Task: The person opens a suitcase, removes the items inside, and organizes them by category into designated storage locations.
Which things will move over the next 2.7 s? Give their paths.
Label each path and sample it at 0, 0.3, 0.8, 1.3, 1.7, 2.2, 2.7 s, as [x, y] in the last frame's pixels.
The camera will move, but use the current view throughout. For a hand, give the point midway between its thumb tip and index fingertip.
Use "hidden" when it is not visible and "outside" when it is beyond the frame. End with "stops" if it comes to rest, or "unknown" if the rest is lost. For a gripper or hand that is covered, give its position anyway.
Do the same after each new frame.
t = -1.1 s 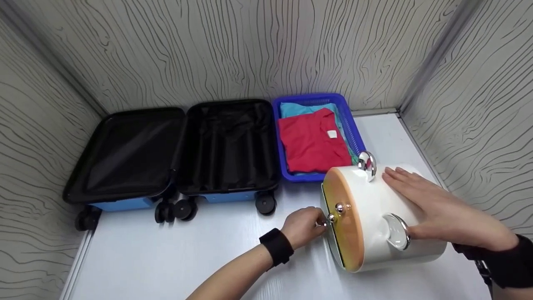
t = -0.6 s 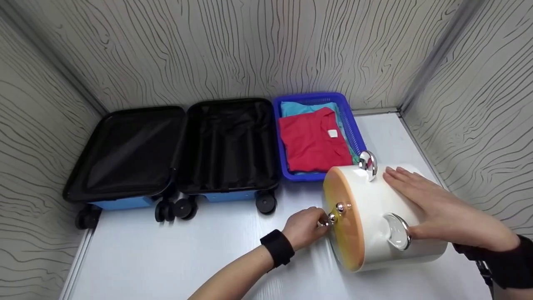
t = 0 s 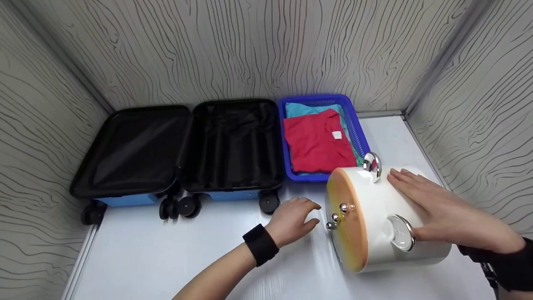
white cosmetic storage box with orange front: [386, 218] [386, 218] [386, 218] [389, 218] [404, 215] [422, 207] [429, 188]
left hand: [324, 220] [279, 197] [235, 193] stops
right hand: [405, 209] [403, 208] [386, 171] [384, 176] [397, 171] [427, 164] [430, 149]

